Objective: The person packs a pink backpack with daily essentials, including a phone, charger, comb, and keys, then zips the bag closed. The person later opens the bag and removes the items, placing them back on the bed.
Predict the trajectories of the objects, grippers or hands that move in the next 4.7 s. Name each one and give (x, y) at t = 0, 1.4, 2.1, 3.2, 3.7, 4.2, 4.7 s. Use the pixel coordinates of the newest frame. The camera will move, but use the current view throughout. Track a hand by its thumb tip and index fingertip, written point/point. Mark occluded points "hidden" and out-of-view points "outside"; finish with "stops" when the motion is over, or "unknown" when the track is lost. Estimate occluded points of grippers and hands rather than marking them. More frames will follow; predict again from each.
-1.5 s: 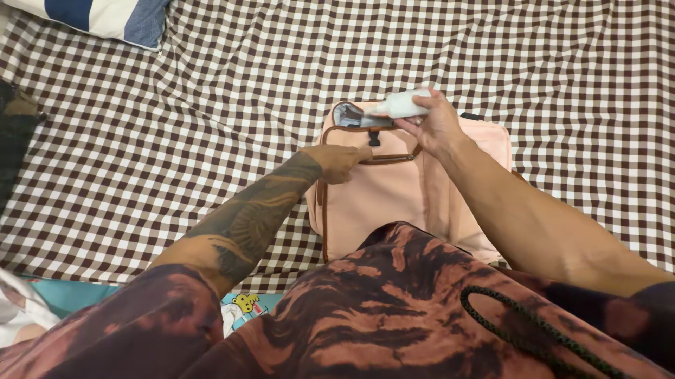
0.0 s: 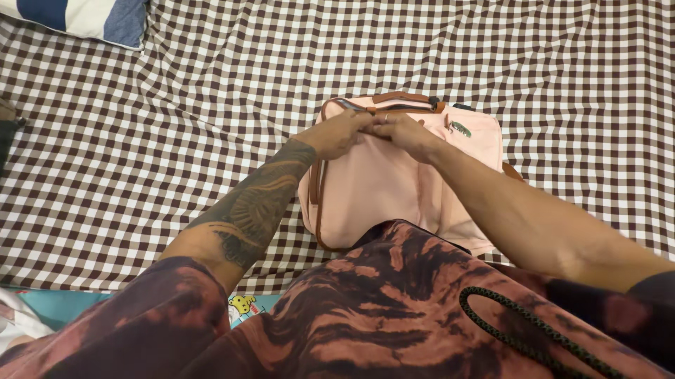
pink backpack: (403, 177) (391, 150) (378, 157) (388, 152) (374, 143) stops
left hand: (365, 139)/(375, 124) (400, 162)/(392, 152) (382, 103)/(374, 99) (330, 214)/(335, 219) (336, 185)/(326, 185) (393, 225)/(392, 231) (356, 222)/(352, 218)
right hand: (373, 127)/(362, 126) (461, 139)/(451, 118) (393, 116)/(412, 96) (446, 168)/(449, 168) (405, 205)/(417, 199) (398, 198)/(404, 201) (411, 202)/(421, 203)

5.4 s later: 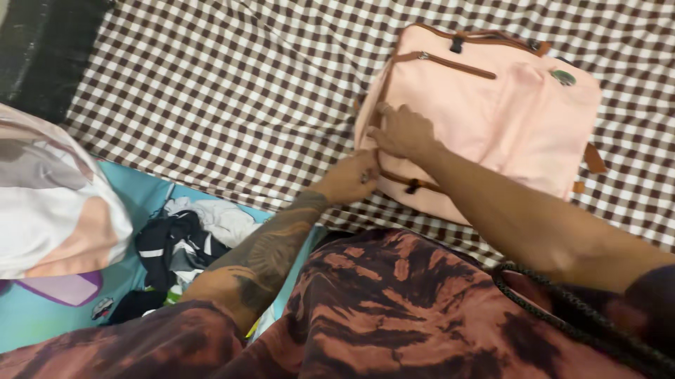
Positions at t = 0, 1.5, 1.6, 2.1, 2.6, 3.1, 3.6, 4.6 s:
pink backpack: (477, 124) (506, 148) (511, 154) (488, 156) (480, 161) (468, 152) (463, 143) (465, 131)
left hand: (373, 181)/(372, 177) (425, 56)/(420, 54) (427, 46)/(423, 46) (456, 26)/(452, 21) (433, 52)/(423, 52) (438, 38)/(426, 32) (454, 27)/(440, 36) (487, 18)/(467, 16)
right hand: (372, 134)/(384, 108) (415, 82)/(435, 88) (415, 93)/(427, 99) (443, 56)/(470, 38) (523, 50)/(530, 49) (568, 64)/(575, 78) (553, 56)/(561, 62) (569, 57)/(579, 43)

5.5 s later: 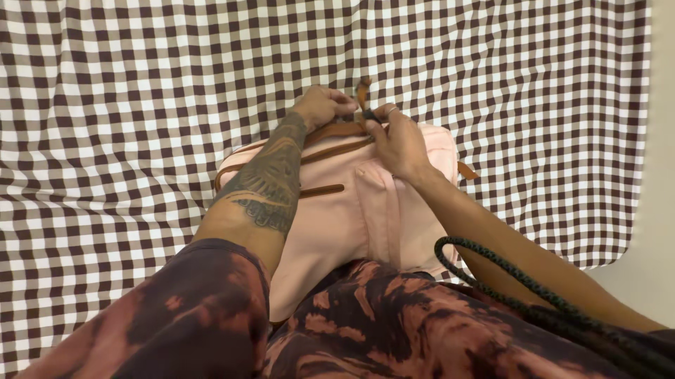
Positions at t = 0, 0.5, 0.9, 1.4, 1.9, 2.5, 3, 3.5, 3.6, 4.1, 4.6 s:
pink backpack: (340, 208) (336, 220) (333, 221) (331, 221) (342, 225) (343, 226) (343, 225) (342, 223) (341, 225) (334, 225) (341, 220)
left hand: (352, 109)/(353, 109) (325, 120)/(322, 126) (280, 85)/(260, 64) (338, 119)/(320, 121) (380, 116)/(384, 117) (372, 124)/(382, 118) (379, 135)/(388, 136) (369, 114)/(369, 116) (366, 114)/(364, 120) (365, 101)/(365, 110) (313, 104)/(305, 105)
right hand: (370, 123)/(377, 115) (360, 166)/(362, 154) (358, 164)/(361, 152) (359, 170)/(363, 156) (383, 145)/(390, 142) (380, 146)/(387, 146) (383, 149)/(401, 127) (363, 128)/(373, 120) (363, 125)/(374, 120) (363, 119)/(374, 115) (347, 128)/(359, 131)

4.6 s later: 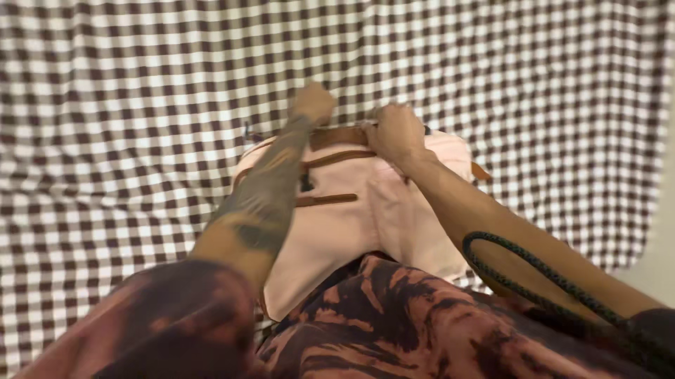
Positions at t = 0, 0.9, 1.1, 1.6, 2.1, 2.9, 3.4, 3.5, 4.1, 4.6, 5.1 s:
pink backpack: (353, 206) (370, 195) (369, 197) (377, 197) (378, 198) (375, 177) (362, 161) (367, 160) (386, 155) (381, 153) (377, 159)
left hand: (327, 102)/(319, 104) (322, 118)/(302, 118) (314, 107)/(305, 106) (332, 96)/(343, 83) (344, 112)/(345, 106) (390, 197)/(389, 209) (409, 227)/(409, 214) (412, 227)/(411, 214) (430, 162)/(425, 158) (433, 167)/(428, 162) (423, 173)/(419, 171)
right hand: (359, 120)/(370, 123) (322, 177)/(316, 158) (325, 153)/(324, 151) (344, 129)/(338, 134) (346, 131)/(341, 137) (496, 198)/(496, 198) (403, 237)/(399, 235) (402, 234)/(399, 232) (412, 212)/(410, 208) (410, 221)/(410, 212) (399, 227)/(395, 234)

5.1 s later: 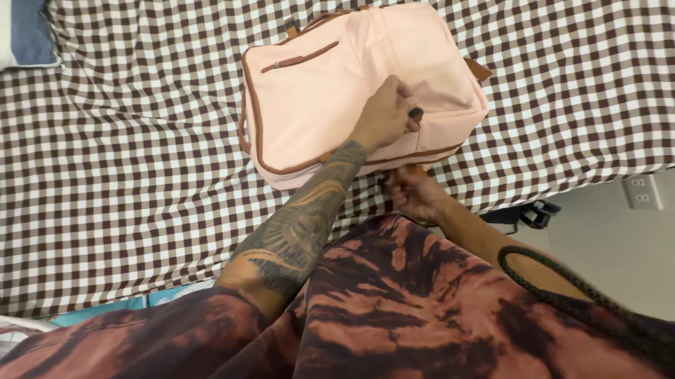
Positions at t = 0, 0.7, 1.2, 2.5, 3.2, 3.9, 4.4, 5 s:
pink backpack: (361, 95) (333, 86) (337, 93) (337, 91) (346, 94) (375, 97) (359, 98) (355, 104)
left hand: (412, 102)/(408, 101) (386, 141)/(394, 145) (398, 149)/(396, 148) (394, 139)/(396, 140) (380, 149)/(381, 165) (364, 111)/(364, 128) (351, 148)/(353, 152) (346, 150)/(347, 159)
right hand: (401, 172)/(397, 180) (411, 157)/(403, 167) (411, 169)/(405, 172) (409, 151)/(414, 141) (407, 157)/(416, 158) (365, 171)/(366, 164) (355, 188)/(347, 178) (352, 172)/(362, 165)

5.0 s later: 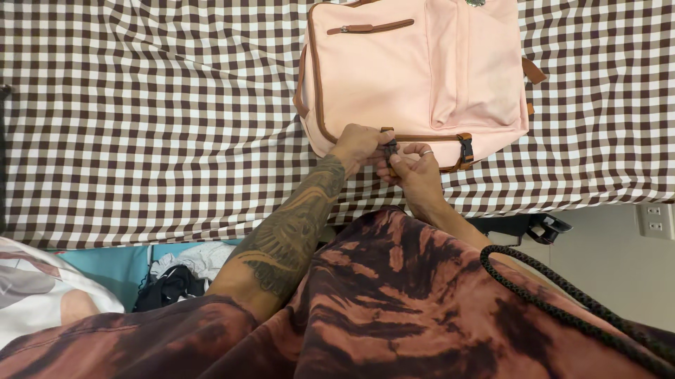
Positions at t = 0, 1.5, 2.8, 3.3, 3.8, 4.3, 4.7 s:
pink backpack: (413, 82) (379, 105) (367, 137) (387, 82) (387, 90) (384, 72) (399, 72)
left hand: (391, 132)/(390, 142) (283, 90)/(279, 112) (298, 109)/(297, 108) (283, 95)/(288, 78) (238, 72)/(290, 76) (282, 62)/(284, 59) (285, 50)/(284, 64)
right hand: (394, 156)/(405, 151) (491, 72)/(510, 60) (434, 91)/(429, 96) (484, 112)/(485, 103) (526, 90)/(493, 72) (503, 57)/(505, 47) (536, 35)/(535, 26)

